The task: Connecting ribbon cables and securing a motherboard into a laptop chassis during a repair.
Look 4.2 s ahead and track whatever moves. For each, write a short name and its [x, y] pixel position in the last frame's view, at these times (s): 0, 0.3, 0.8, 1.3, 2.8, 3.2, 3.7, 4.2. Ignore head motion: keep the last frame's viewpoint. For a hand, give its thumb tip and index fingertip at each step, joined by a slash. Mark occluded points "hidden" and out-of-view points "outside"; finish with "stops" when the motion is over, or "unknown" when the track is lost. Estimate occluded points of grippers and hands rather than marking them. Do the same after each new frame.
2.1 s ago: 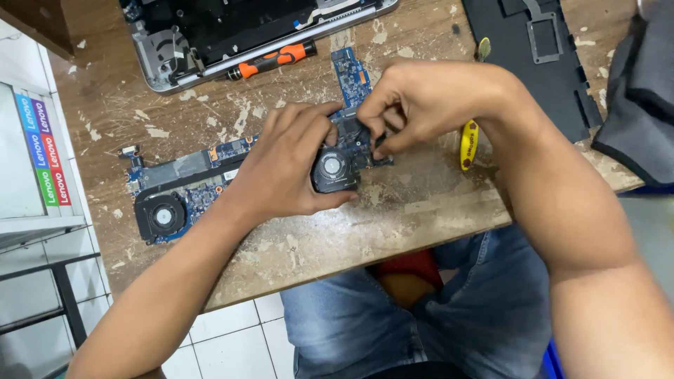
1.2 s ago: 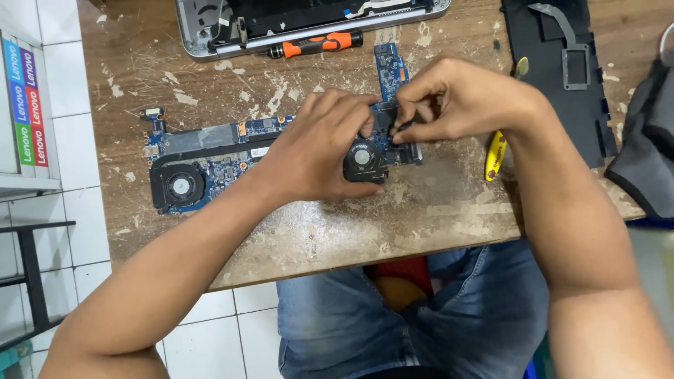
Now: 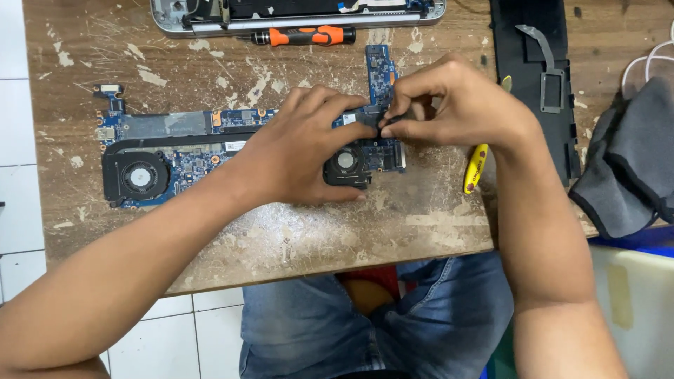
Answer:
small thin black tool: [392, 121] [410, 118] [404, 123] [420, 118] [403, 104] [405, 124] [407, 92] [402, 122]
left hand: [356, 200]/[369, 134] [356, 198]/[374, 138] [356, 200]/[369, 147] [361, 199]/[371, 151] [362, 199]/[371, 148] [361, 199]/[371, 149] [356, 200]/[366, 145] [359, 217]/[359, 141]
right hand: [385, 134]/[401, 131] [397, 135]/[419, 125] [395, 140]/[414, 132] [413, 131]/[443, 124] [391, 113]/[414, 111] [397, 138]/[419, 133] [387, 103]/[423, 98] [389, 139]/[416, 130]

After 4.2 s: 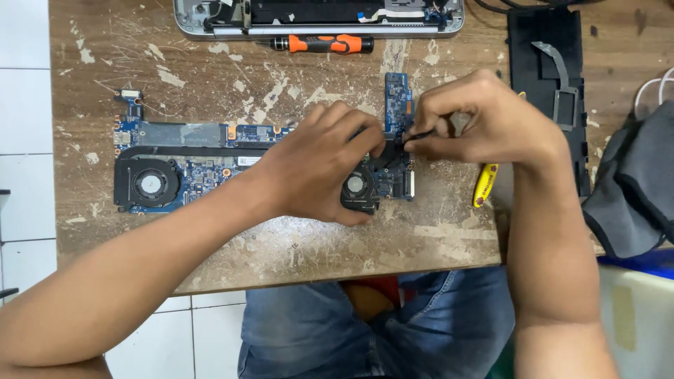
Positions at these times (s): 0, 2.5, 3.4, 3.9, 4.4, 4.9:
blue laptop motherboard with two fans: [263, 165] [325, 112] [307, 142] [310, 145] [309, 147] [304, 147]
right hand: [404, 151]/[431, 144] [370, 139]/[344, 118] [377, 114]/[365, 99] [381, 110]/[375, 88] [405, 100]/[383, 87] [357, 98]/[360, 86]

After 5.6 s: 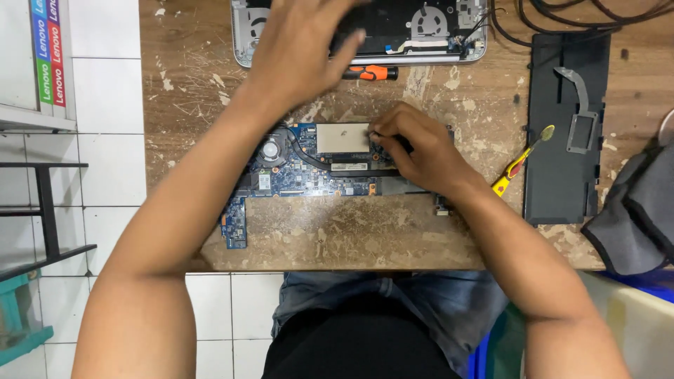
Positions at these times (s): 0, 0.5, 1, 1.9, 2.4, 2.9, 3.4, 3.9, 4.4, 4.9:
right hand: [374, 135]/[378, 136] [375, 139]/[380, 137] [376, 139]/[381, 138] [377, 137]/[380, 136] [376, 138]/[378, 135] [380, 136]/[385, 133] [382, 139]/[394, 136] [383, 124]/[395, 125] [382, 125]/[386, 127] [378, 119]/[379, 117]

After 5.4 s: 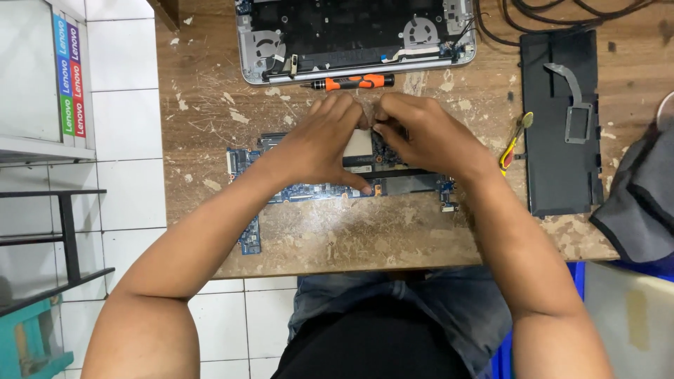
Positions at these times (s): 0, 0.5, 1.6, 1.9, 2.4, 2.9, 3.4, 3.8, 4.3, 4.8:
right hand: [381, 127]/[382, 128] [387, 128]/[394, 132] [384, 131]/[389, 140] [393, 132]/[396, 138] [399, 146]/[399, 149] [399, 135]/[405, 142] [414, 123]/[422, 131] [412, 132]/[415, 138] [416, 123]/[428, 126] [413, 117]/[418, 128]

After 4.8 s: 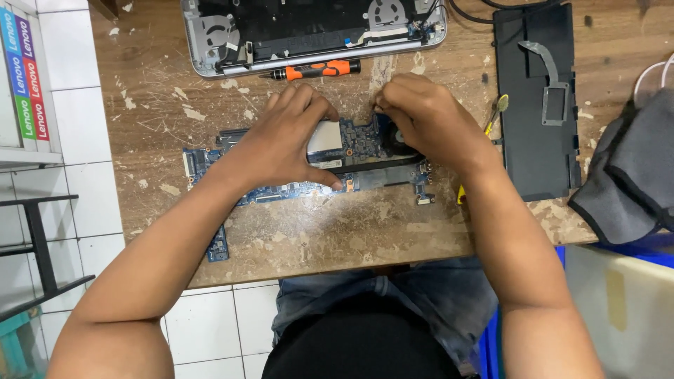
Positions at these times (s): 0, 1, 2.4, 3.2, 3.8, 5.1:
left hand: [339, 190]/[332, 120] [339, 191]/[333, 121] [339, 191]/[331, 123] [341, 192]/[328, 123] [340, 191]/[327, 126] [300, 147]/[332, 123]
right hand: [381, 107]/[386, 118] [377, 123]/[383, 125] [369, 140]/[367, 145] [368, 133]/[381, 141] [344, 147]/[350, 150] [308, 161]/[318, 167]

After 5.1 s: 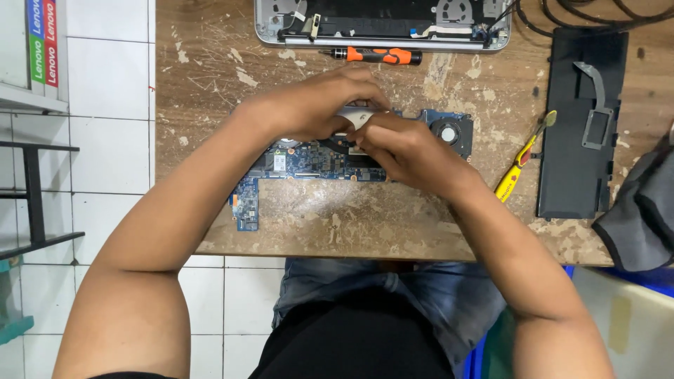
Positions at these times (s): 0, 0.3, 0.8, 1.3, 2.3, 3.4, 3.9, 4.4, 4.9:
right hand: [362, 143]/[372, 150] [365, 138]/[377, 145] [352, 145]/[363, 151] [367, 135]/[370, 145] [374, 162]/[378, 173] [384, 164]/[383, 175] [374, 172]/[377, 173] [372, 173]/[379, 174] [376, 170]/[383, 173]

